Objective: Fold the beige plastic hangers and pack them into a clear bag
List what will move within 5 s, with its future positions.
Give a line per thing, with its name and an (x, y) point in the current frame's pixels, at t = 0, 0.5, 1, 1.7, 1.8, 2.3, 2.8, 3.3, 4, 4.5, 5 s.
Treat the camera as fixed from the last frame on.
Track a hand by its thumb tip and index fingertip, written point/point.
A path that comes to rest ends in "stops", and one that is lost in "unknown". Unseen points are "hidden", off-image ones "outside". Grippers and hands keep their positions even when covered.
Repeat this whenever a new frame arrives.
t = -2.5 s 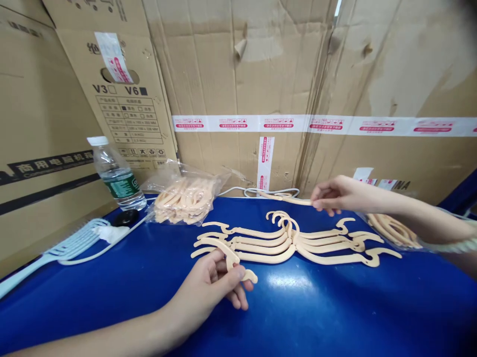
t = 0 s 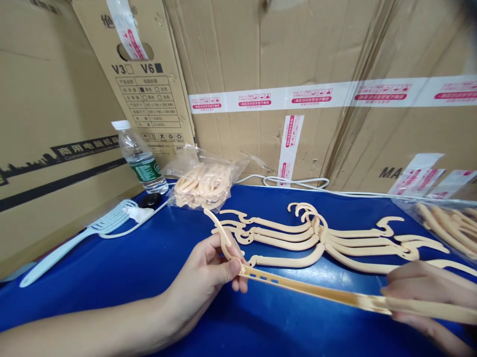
beige folding plastic hanger: (361, 301) (360, 242) (325, 272) (324, 248) (320, 245) (310, 216) (313, 219) (313, 219) (313, 219) (318, 211) (335, 200)
beige folding plastic hanger: (323, 245) (323, 245) (323, 245) (324, 239) (322, 235) (312, 210) stops
beige folding plastic hanger: (320, 236) (320, 236) (320, 236) (320, 236) (319, 229) (311, 205) stops
beige folding plastic hanger: (317, 229) (317, 229) (317, 229) (317, 229) (317, 224) (310, 201) stops
beige folding plastic hanger: (315, 223) (315, 223) (315, 223) (315, 223) (315, 218) (309, 197) stops
left hand: (257, 261)/(237, 262) (256, 255)/(247, 249) (274, 349)/(297, 335) (277, 302)/(286, 248) (276, 269)/(287, 234) (278, 232)/(280, 210) (272, 282)/(294, 252) (269, 284)/(290, 271) (269, 273)/(284, 273) (271, 270)/(286, 264) (260, 237)/(247, 208)

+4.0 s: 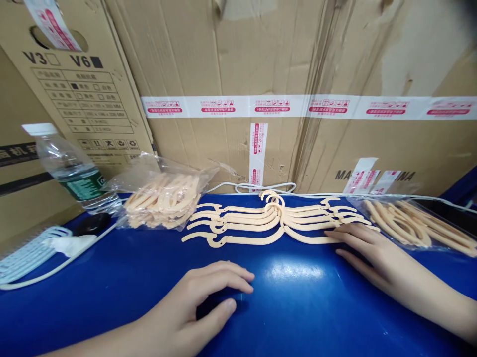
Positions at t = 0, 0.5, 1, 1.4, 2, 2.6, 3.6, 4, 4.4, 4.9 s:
beige folding plastic hanger: (282, 228) (285, 220) (298, 208) (289, 218) (276, 235) (276, 231) (275, 308) (286, 307) (282, 304) (279, 307)
left hand: (234, 302)/(251, 297) (236, 298)/(252, 287) (224, 259)/(213, 224) (224, 258)/(215, 227) (232, 258)/(239, 244) (232, 257)/(237, 242) (250, 295)/(237, 287) (259, 349)/(274, 288) (259, 347)/(275, 276) (243, 329)/(257, 305)
right hand: (339, 250)/(321, 234) (341, 247)/(340, 250) (349, 245)/(344, 238) (350, 256)/(339, 248) (359, 261)/(335, 247) (346, 254)/(336, 232) (330, 351)/(300, 298) outside/(300, 291) outside/(296, 298) (321, 349)/(291, 283)

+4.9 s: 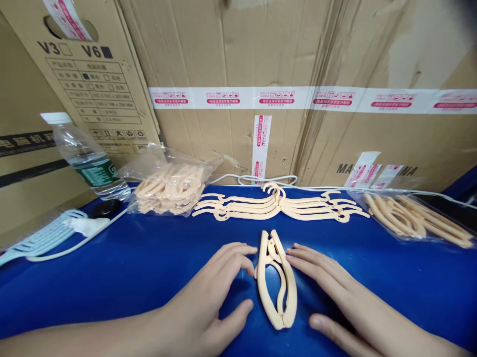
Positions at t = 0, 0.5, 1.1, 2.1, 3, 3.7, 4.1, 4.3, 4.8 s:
beige folding plastic hanger: (277, 280) (274, 272) stops
beige folding plastic hanger: (279, 208) (279, 208) (279, 208) (279, 208) (279, 208) (279, 208) (279, 208) (279, 208) (291, 201)
left hand: (243, 299)/(256, 279) (240, 298)/(261, 289) (241, 299)/(261, 283) (241, 295)/(265, 283) (239, 284)/(267, 266) (239, 275)/(255, 266) (237, 265)/(250, 257) (238, 266)/(251, 258) (236, 259)/(248, 251)
right hand: (312, 316)/(288, 262) (313, 308)/(285, 270) (314, 313)/(284, 269) (313, 314)/(283, 273) (316, 318)/(286, 269) (330, 276)/(306, 239) (343, 229)/(327, 211) (337, 230)/(322, 212) (341, 228)/(339, 229)

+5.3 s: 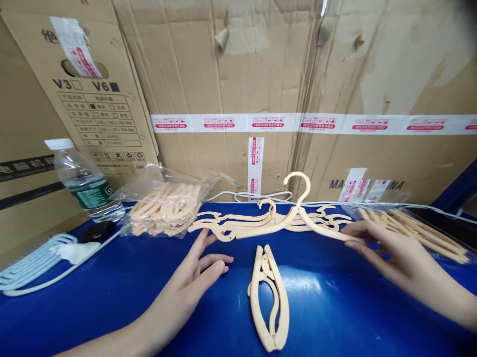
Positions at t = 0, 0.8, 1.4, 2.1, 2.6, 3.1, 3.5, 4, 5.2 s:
beige folding plastic hanger: (269, 297) (269, 297) (269, 297) (269, 297) (269, 297) (269, 297) (269, 297) (266, 290) (260, 279)
beige folding plastic hanger: (297, 209) (278, 239) (278, 235) (271, 317) (282, 306) (286, 313) (306, 281) (307, 293) (295, 280)
left hand: (221, 254)/(209, 222) (236, 270)/(240, 260) (233, 263)/(236, 254) (247, 287)/(241, 278) (254, 338)/(269, 294) outside/(269, 303) (243, 340)/(267, 318) outside/(277, 336) outside/(276, 323)
right hand: (350, 243)/(346, 238) (371, 264)/(343, 237) (344, 256)/(333, 242) (325, 349)/(295, 306) outside/(298, 304) unknown

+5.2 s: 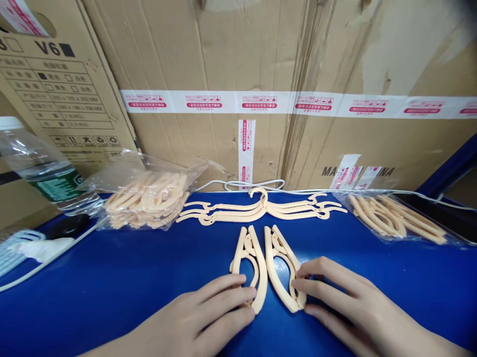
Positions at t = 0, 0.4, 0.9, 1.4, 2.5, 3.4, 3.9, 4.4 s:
beige folding plastic hanger: (265, 210) (265, 210) (265, 210) (265, 210) (265, 210) (271, 217) (294, 189) (273, 211)
left hand: (225, 351)/(263, 314) (224, 325)/(250, 294) (223, 300)/(238, 303) (222, 290)/(236, 288) (218, 272)/(226, 276) (218, 278)/(227, 279) (214, 259)/(217, 233) (219, 271)/(219, 225)
right hand: (313, 303)/(289, 289) (311, 303)/(294, 293) (314, 308)/(289, 289) (317, 305)/(291, 287) (319, 241)/(310, 217) (320, 235)/(311, 234) (340, 221)/(341, 222) (332, 250)/(320, 238)

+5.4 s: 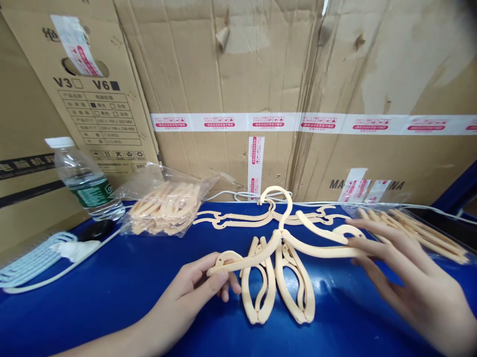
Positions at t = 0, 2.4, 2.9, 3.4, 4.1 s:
beige folding plastic hanger: (280, 235) (287, 315) (290, 318) (316, 293) (329, 278)
left hand: (233, 267)/(238, 288) outside/(278, 308) outside/(278, 302) (250, 354)/(268, 280) outside/(282, 319)

